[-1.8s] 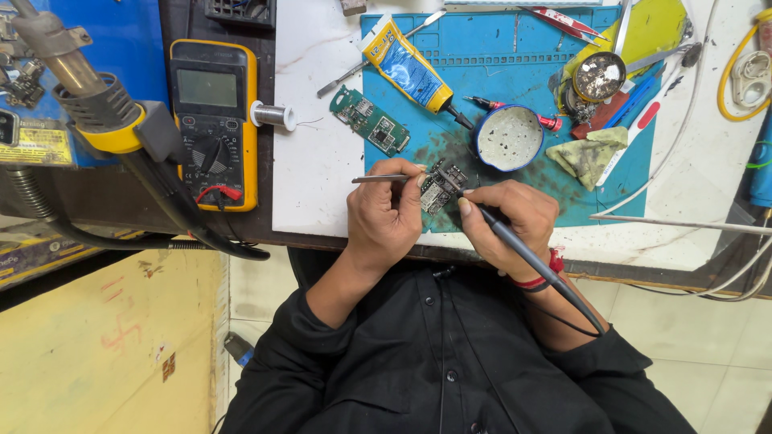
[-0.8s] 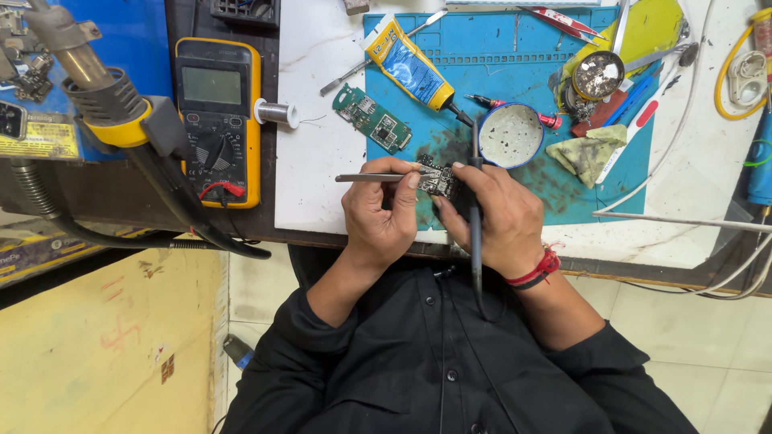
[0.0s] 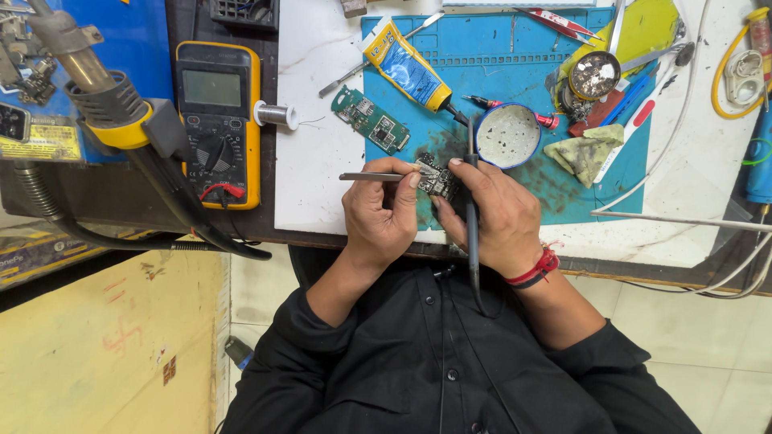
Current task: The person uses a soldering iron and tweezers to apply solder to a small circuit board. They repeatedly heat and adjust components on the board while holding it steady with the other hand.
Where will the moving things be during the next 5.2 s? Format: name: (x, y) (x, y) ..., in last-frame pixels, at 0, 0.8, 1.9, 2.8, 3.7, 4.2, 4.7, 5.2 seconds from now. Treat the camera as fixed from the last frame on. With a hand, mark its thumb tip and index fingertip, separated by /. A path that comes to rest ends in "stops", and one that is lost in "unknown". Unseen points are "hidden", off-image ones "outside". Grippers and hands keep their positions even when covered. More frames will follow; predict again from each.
soldering iron: (472, 215) (473, 217) (525, 234) (522, 236) (520, 236) stops
right hand: (439, 199)/(454, 161) (442, 201)/(455, 163) (476, 197)/(481, 198) (472, 196)/(477, 191) stops

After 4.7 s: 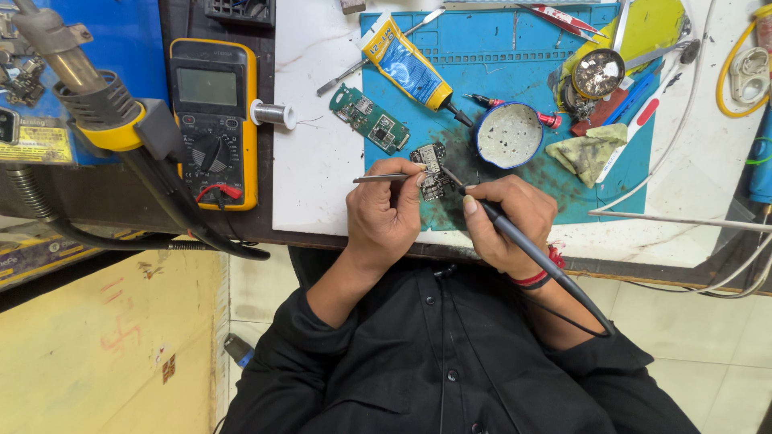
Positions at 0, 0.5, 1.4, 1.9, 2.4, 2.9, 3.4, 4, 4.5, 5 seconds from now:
soldering iron: (516, 236) (516, 236) (515, 235) (508, 235) (508, 234) (507, 232) (507, 231) (503, 225) (521, 239) (520, 239)
right hand: (468, 196)/(474, 191) (470, 196)/(474, 191) (468, 196)/(473, 189) (465, 196)/(471, 188) (464, 195)/(470, 186) (465, 193)/(471, 185) (466, 192)/(472, 184) (467, 190)/(484, 178) (467, 201)/(475, 201) (465, 202)/(474, 201)

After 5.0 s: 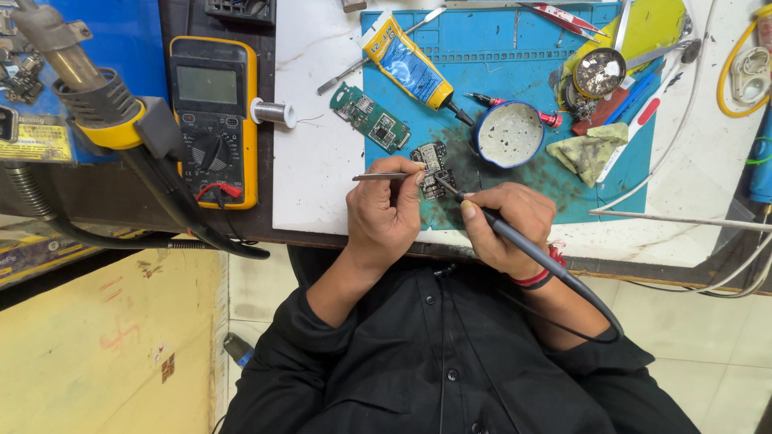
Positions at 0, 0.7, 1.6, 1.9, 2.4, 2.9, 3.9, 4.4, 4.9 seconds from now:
soldering iron: (520, 239) (519, 239) (519, 239) (518, 240) (518, 239) (517, 240) (471, 215) (459, 210) (514, 230)
right hand: (465, 202)/(474, 200) (468, 201)/(477, 203) (469, 199)/(479, 203) (466, 199)/(477, 202) (467, 199)/(477, 202) (467, 200)/(475, 202) (432, 204)/(455, 164) (454, 198)/(435, 161) (474, 192)/(481, 184)

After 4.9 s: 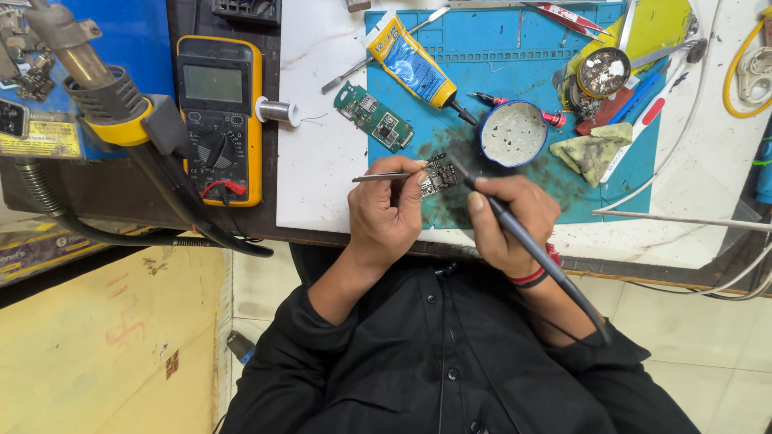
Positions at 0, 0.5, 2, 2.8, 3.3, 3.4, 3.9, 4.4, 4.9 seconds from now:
soldering iron: (517, 230) (513, 241) (513, 242) (510, 241) (510, 241) (511, 242) (480, 234) (493, 216) (512, 238)
right hand: (477, 192)/(484, 184) (468, 202)/(476, 200) (470, 201)/(477, 201) (468, 201)/(475, 201) (468, 203)/(474, 201) (469, 203)/(475, 200) (455, 192)/(456, 176) (460, 186)/(482, 168) (461, 198)/(469, 196)

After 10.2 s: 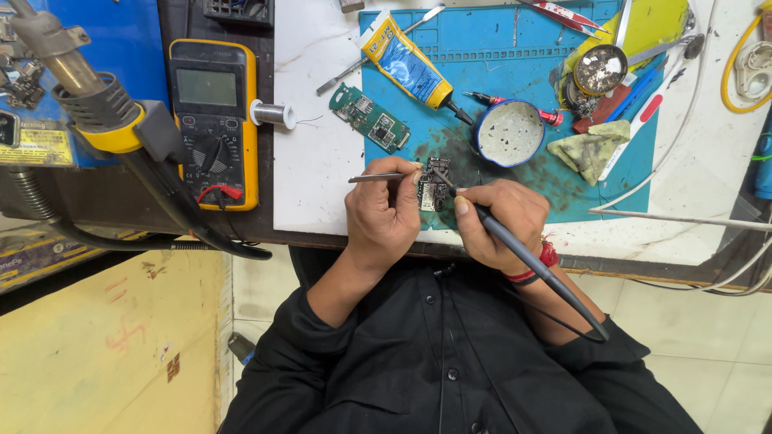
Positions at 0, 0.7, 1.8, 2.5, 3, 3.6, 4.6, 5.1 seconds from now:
soldering iron: (507, 237) (507, 238) (506, 238) (459, 215) (491, 214) (518, 237) (480, 225) (485, 235)
metal tweezers: (387, 176) (381, 180) (387, 177) (356, 193) (365, 195) (397, 194) hidden hidden
left hand: (415, 171)/(409, 166) (412, 173)/(407, 166) (414, 171)/(408, 164) (387, 188)/(376, 175) (398, 187)/(388, 178) (423, 185)/(417, 178) outside/(369, 0) unknown
right hand: (459, 196)/(466, 194) (459, 196)/(468, 196) (460, 197)/(466, 195) (428, 204)/(437, 156) (463, 182)/(480, 159) (478, 202)/(487, 187) (442, 203)/(464, 168) (450, 202)/(464, 182)

